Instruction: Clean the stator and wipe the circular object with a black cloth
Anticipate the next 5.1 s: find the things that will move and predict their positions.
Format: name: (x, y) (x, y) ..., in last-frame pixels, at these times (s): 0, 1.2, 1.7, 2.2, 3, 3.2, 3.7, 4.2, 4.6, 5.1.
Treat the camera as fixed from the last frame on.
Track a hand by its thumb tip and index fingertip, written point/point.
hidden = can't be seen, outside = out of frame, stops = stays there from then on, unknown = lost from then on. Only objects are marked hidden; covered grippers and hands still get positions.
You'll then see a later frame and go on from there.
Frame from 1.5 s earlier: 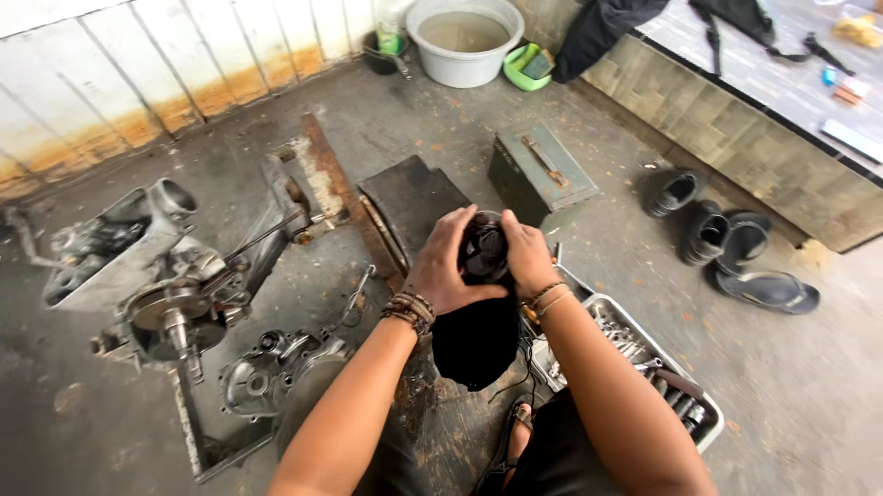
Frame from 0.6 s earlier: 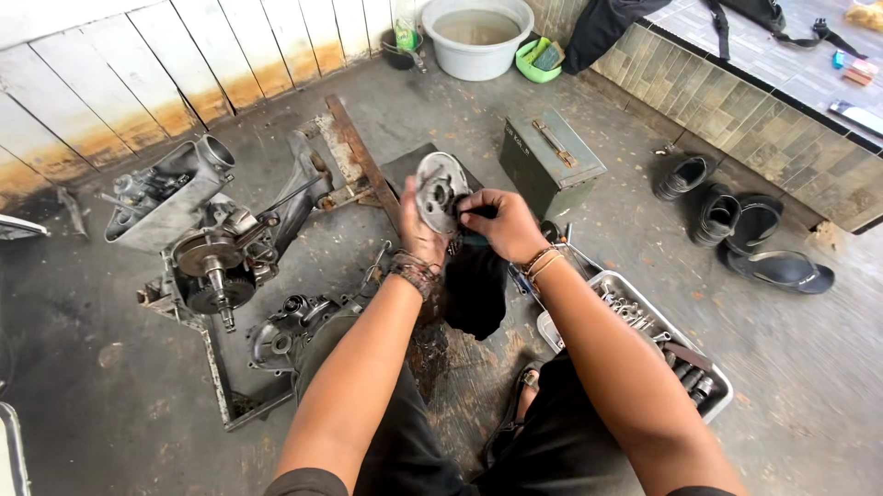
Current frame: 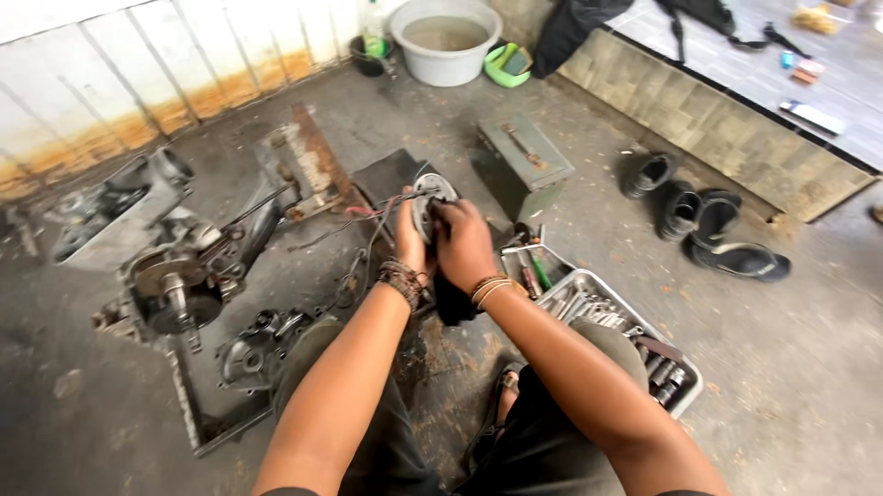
round stator plate with coils and wires: (432, 204) (412, 189) (386, 190) (386, 185) (384, 190) (383, 192) (379, 182) (395, 208) (402, 207) (381, 194)
black cloth: (454, 292) (425, 248) (414, 252) (427, 266) (422, 282) (420, 271) (427, 251) (418, 267) (418, 259) (402, 236)
left hand: (416, 187)/(435, 189) (388, 174)/(406, 174) (365, 179)/(383, 176) (366, 180)/(388, 174) (367, 180)/(380, 172) (359, 191)/(372, 185) (354, 167)/(366, 164) (394, 204)/(393, 193) (389, 194)/(403, 192) (350, 175)/(376, 186)
right hand: (439, 225)/(432, 210) (418, 192)/(406, 177) (403, 197)/(387, 180) (402, 199)/(382, 183) (407, 214)/(389, 189) (403, 214)/(385, 197) (428, 183)/(417, 176) (403, 222)/(397, 218) (427, 179)/(419, 158) (413, 224)/(384, 216)

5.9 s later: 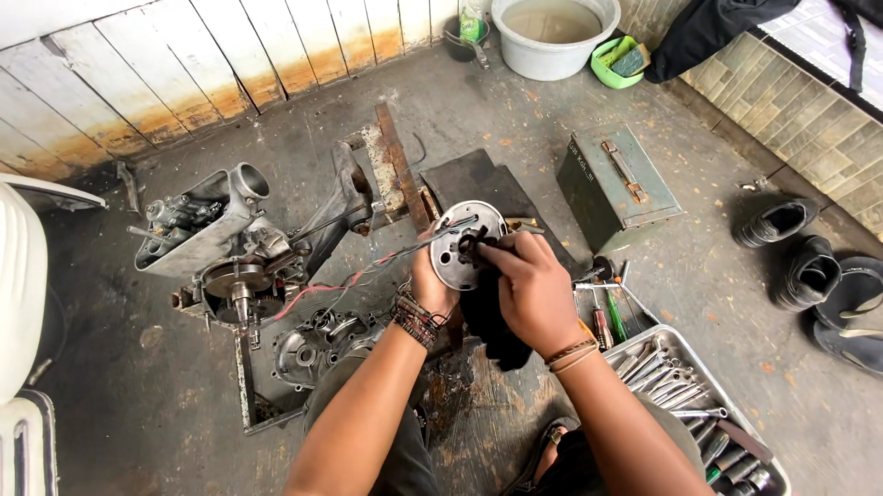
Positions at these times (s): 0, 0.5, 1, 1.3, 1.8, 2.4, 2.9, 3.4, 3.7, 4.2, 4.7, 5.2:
round stator plate with coils and wires: (466, 245) (465, 254) (465, 248) (461, 251) (476, 252) (475, 247) (468, 243) (463, 239) (469, 249) (479, 246) (435, 229) (467, 244)
black cloth: (493, 314) (475, 318) (488, 310) (466, 316) (487, 322) (490, 312) (486, 330) (503, 303) (496, 328) (506, 299) (478, 318) (479, 342)
left hand: (442, 220)/(464, 222) (453, 226)/(465, 228) (446, 220)/(464, 220) (441, 233)/(460, 232) (465, 240)/(481, 238) (464, 224)/(473, 225) (447, 231)/(464, 226) (425, 225)/(448, 216) (439, 239)/(450, 241) (449, 233)/(470, 228) (409, 216)/(438, 212) (444, 228)/(463, 222)
right hand: (506, 272)/(480, 251) (483, 283)/(458, 266) (509, 258)/(489, 233) (474, 282)/(458, 247) (491, 276)/(475, 265) (503, 276)/(497, 253) (492, 284)/(472, 262) (538, 256)/(542, 221) (506, 289)/(491, 261) (539, 262)/(549, 235) (488, 284)/(469, 280) (475, 286)/(457, 278)

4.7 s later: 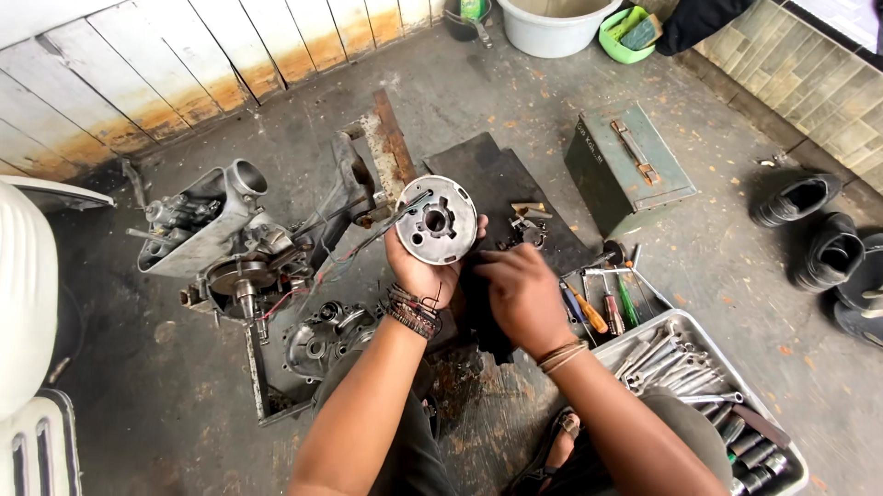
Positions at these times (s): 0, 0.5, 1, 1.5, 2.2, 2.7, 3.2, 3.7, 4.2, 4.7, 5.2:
round stator plate with coils and wires: (436, 220) (469, 236) (465, 237) (479, 236) (502, 251) (509, 238) (481, 243) (514, 257) (546, 351) (515, 372) (509, 361)
black cloth: (483, 310) (484, 335) (509, 298) (486, 315) (523, 300) (508, 308) (540, 297) (585, 308) (605, 386) (597, 381) (597, 381)
left hand: (408, 209)/(438, 203) (444, 219)/(464, 212) (440, 236)/(458, 228) (457, 210)/(471, 208) (505, 239)/(514, 227) (537, 283)/(487, 197) (460, 209)/(479, 214) (479, 225)/(496, 242) (516, 324)/(532, 338) (496, 355)/(495, 363) (493, 380)/(489, 370)
right hand: (493, 275)/(473, 272) (478, 278)/(460, 271) (550, 231)/(533, 223) (479, 284)/(468, 274) (536, 221)/(535, 217) (538, 231)/(533, 222) (561, 229)/(566, 211) (634, 279)/(620, 259) (589, 329)/(593, 326) (519, 375)/(534, 367) (507, 365)/(528, 375)

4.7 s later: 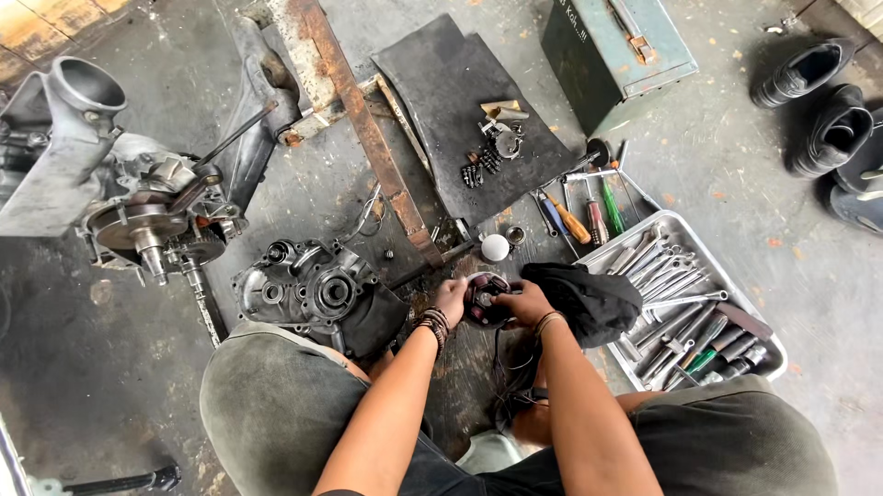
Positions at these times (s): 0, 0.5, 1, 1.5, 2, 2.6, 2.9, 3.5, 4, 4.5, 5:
round stator plate with coils and wires: (486, 296) (479, 285) (474, 284) (464, 277) (466, 287) stops
thin metal piston ring: hidden hidden hidden hidden hidden hidden (382, 241) (367, 218) (340, 175) (469, 150) (461, 154)
thin metal piston ring: hidden hidden hidden hidden hidden hidden hidden hidden (325, 180) (422, 157) (451, 157)
left hand: (467, 278)/(467, 286) (465, 304)/(461, 294) (462, 301)/(452, 295) (394, 246)/(398, 243) (371, 235)/(375, 220) (364, 233)/(370, 232) (358, 232)/(363, 225) (338, 225)/(338, 215) (301, 186)/(304, 171) (397, 160)/(398, 146) (428, 161)/(431, 145)
right hand: (491, 297)/(507, 286) (479, 288)/(502, 294) (476, 288)/(504, 295) (457, 282)/(469, 292) (383, 267)/(390, 264) (383, 253)/(381, 250) (386, 246)/(385, 243) (366, 230)/(371, 220) (362, 187)/(363, 171) (488, 157)/(494, 142) (490, 156)/(490, 138)

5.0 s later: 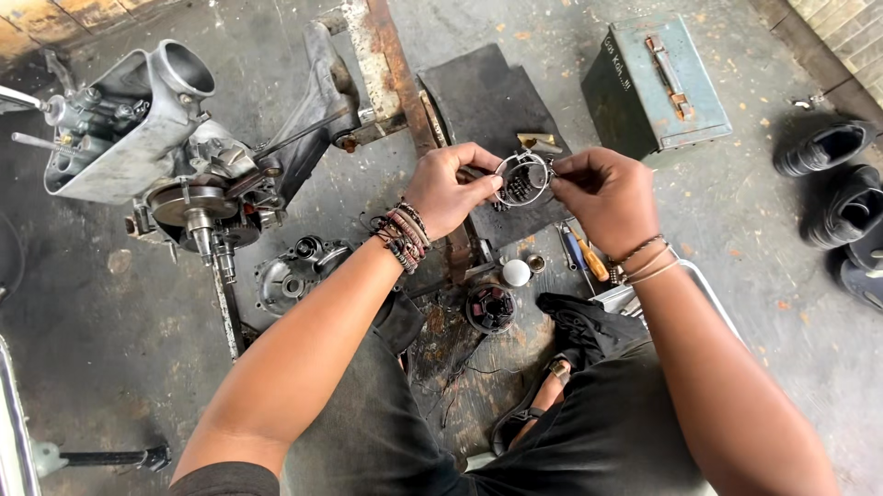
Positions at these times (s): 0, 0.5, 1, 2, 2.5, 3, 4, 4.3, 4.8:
black cloth: (593, 331) (593, 331) (593, 331) (593, 331) (593, 331) (593, 331) (603, 334) (669, 263) (604, 252)
thin metal piston ring: (526, 179) (526, 197) (516, 196) (592, 230) (600, 236) (627, 220) (562, 196) (593, 196) (573, 220)
thin metal piston ring: (519, 180) (484, 199) (510, 199) (586, 234) (552, 300) (552, 303) (551, 312) stops
left hand: (497, 181)/(501, 167) (503, 194)/(503, 183) (502, 185)/(498, 179) (566, 230)/(567, 227) (544, 296)/(545, 300) (577, 230)/(589, 249) (541, 182)/(546, 183) (572, 177)/(578, 180) (570, 187)/(574, 192)
right hand: (554, 185)/(558, 168) (548, 190)/(553, 174) (525, 205)/(535, 180) (611, 226)/(623, 210) (628, 232)/(629, 213) (647, 223)/(654, 209) (605, 293)/(617, 293) (721, 227)/(713, 223) (590, 212)/(599, 202)

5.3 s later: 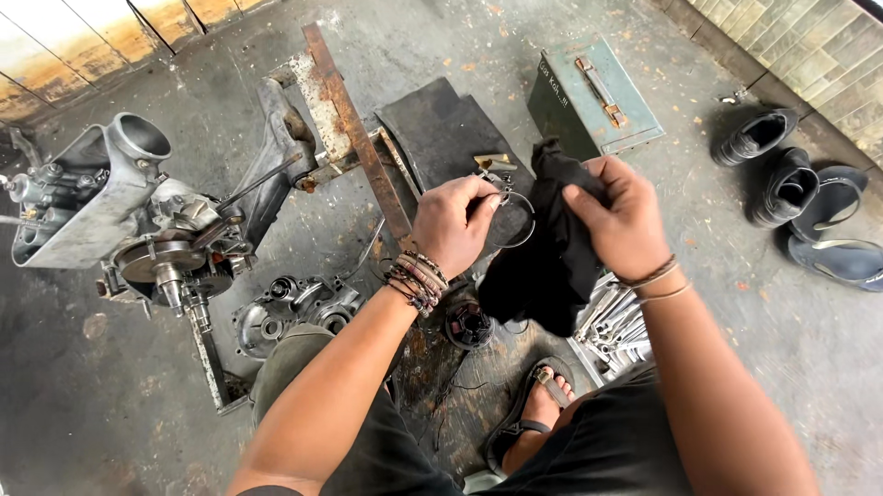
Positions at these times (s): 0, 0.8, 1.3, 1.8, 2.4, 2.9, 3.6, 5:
black cloth: (545, 251) (537, 263) (540, 258) (530, 258) (545, 252) (516, 258) (529, 243) (595, 315)
thin metal piston ring: (509, 219) (484, 194) (514, 243) (526, 200) (517, 241) (525, 216) (515, 203) (488, 265)
left hand: (495, 196)/(495, 199) (467, 168)/(478, 180) (521, 213)/(522, 228) (507, 202)/(517, 218) (509, 216)/(494, 236) (512, 209)/(509, 237) (497, 194)/(483, 219) (479, 265)/(473, 275)
right hand: (569, 191)/(575, 187) (550, 213)/(559, 199) (531, 219)/(537, 209) (560, 187)/(576, 183) (548, 203)/(557, 202) (541, 194)/(563, 202) (563, 181)/(584, 187) (509, 296)/(517, 274)

